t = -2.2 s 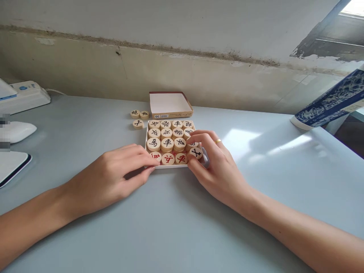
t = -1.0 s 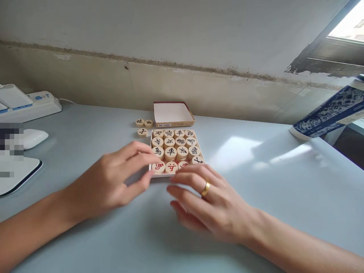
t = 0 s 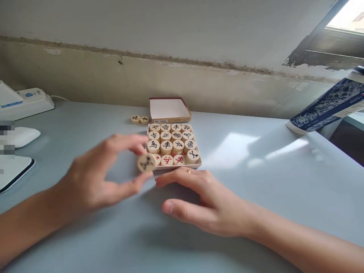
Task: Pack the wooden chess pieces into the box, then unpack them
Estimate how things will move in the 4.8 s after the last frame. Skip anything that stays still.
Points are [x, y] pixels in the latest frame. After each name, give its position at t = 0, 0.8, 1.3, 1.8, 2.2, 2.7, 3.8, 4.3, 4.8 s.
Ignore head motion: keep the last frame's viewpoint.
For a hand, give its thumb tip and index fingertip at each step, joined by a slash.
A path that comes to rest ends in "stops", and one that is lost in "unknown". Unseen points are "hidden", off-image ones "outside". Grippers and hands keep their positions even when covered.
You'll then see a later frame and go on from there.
round wooden chess piece with black 士 character: [142, 145] [163, 181] [164, 182] [165, 183] stops
right hand: [160, 211]/[154, 192] [170, 193]/[160, 187] [176, 190]/[174, 190] [176, 196]/[172, 190] [175, 194]/[167, 187] [177, 193]/[175, 193] [170, 201]/[171, 197] [177, 198]/[169, 194] [175, 194]/[166, 191]

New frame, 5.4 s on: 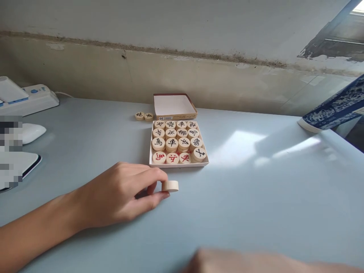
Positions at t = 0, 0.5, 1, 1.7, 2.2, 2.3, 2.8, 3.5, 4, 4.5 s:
left hand: [162, 189]/[163, 190] [164, 189]/[165, 189] [163, 190]/[168, 188] [160, 189]/[160, 192] [158, 191]/[162, 192] [158, 190]/[162, 191] [158, 188]/[164, 189] [166, 189]/[170, 179] [168, 192]/[175, 183] [162, 185]/[179, 177]

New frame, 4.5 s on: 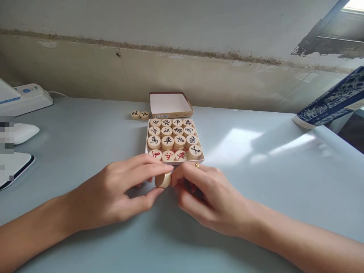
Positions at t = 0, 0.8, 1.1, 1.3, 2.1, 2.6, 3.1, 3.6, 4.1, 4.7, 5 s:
round wooden chess piece with black 士 character: [163, 180] [162, 181] [162, 181] [163, 179] [165, 186] [167, 176] [165, 176] [161, 182] [163, 183] [164, 189] [168, 181]
left hand: [156, 182]/[173, 174] [154, 182]/[176, 171] [154, 183]/[172, 173] [157, 184]/[171, 173] [169, 179]/[165, 184] [162, 184]/[168, 172] [161, 185]/[164, 173] [156, 182]/[169, 182] [155, 185]/[174, 171] [160, 191]/[176, 180] [164, 188]/[176, 176]
right hand: [183, 188]/[180, 195] [183, 187]/[171, 189] [181, 187]/[169, 188] [181, 187]/[172, 187] [169, 192]/[167, 186] [173, 185]/[166, 176] [177, 184]/[174, 189] [174, 193]/[167, 197] [172, 187]/[165, 188] [173, 189]/[170, 193] [181, 185]/[174, 184]

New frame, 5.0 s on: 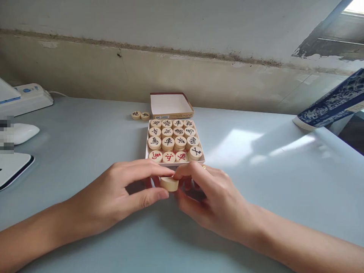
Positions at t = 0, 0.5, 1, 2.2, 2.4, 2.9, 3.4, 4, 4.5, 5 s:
round wooden chess piece with black 士 character: [169, 183] [164, 180] [165, 181] [163, 176] [163, 186] [161, 179] [164, 178] [171, 170] [177, 157] [178, 156]
left hand: [164, 190]/[177, 177] [158, 188]/[169, 167] [159, 185]/[174, 180] [162, 187]/[174, 173] [163, 190]/[178, 180] [158, 186]/[172, 161] [168, 186]/[171, 156] [146, 167]/[157, 156] [130, 133]/[133, 129] [129, 135]/[132, 119]
right hand: [181, 187]/[175, 186] [176, 187]/[171, 190] [178, 190]/[171, 191] [180, 189]/[174, 192] [175, 194]/[162, 193] [177, 194]/[166, 194] [170, 188]/[161, 180] [179, 171]/[169, 170] [189, 162]/[175, 165] [182, 178]/[174, 169]

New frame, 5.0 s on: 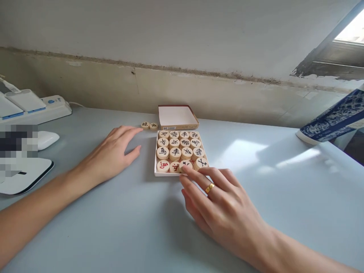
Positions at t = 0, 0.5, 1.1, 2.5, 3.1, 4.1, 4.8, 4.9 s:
round wooden chess piece with black 炮 character: [145, 125] [145, 125] [140, 133] [177, 191] [178, 195] [178, 194] [178, 193] [179, 191]
left hand: [140, 144]/[142, 129] [148, 144]/[146, 125] [141, 137]/[145, 133] [161, 192]/[177, 193] [164, 195]/[177, 193] [171, 200]/[169, 200] [166, 196]/[176, 185] [169, 200]/[178, 184]
right hand: [190, 188]/[182, 179] [183, 202]/[171, 192] [178, 207]/[169, 211] [180, 201]/[174, 186] [183, 201]/[184, 197] [182, 198]/[174, 192] [178, 199]/[175, 190] [179, 200]/[178, 191]

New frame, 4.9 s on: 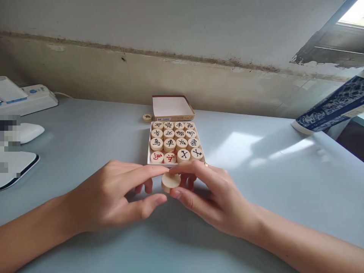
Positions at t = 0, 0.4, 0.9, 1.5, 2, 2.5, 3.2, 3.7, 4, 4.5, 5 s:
round wooden chess piece with black 炮 character: [171, 181] [169, 182] [170, 179] [167, 181] [169, 180] [165, 179] [168, 157] stops
round wooden chess piece with black 卒 character: [147, 118] [147, 118] [147, 118] [147, 118] [147, 118] [147, 118] [147, 118] [147, 118] [147, 118] [148, 119] [128, 98]
left hand: [161, 190]/[170, 174] [159, 186]/[167, 181] [161, 186]/[168, 178] [157, 181]/[167, 181] [159, 178]/[168, 182] [163, 180]/[169, 175] [154, 169]/[167, 158] [155, 173]/[169, 155] [142, 152]/[152, 146] [147, 116]/[149, 118] [139, 104]/[132, 101]
right hand: [171, 190]/[169, 182] [175, 192]/[169, 182] [183, 182]/[176, 184] [178, 186]/[171, 185] [178, 190]/[177, 194] [181, 187]/[176, 197] [175, 196]/[173, 208] [174, 196]/[171, 208] [174, 197]/[171, 209] [172, 197]/[169, 208] [173, 197]/[168, 198]

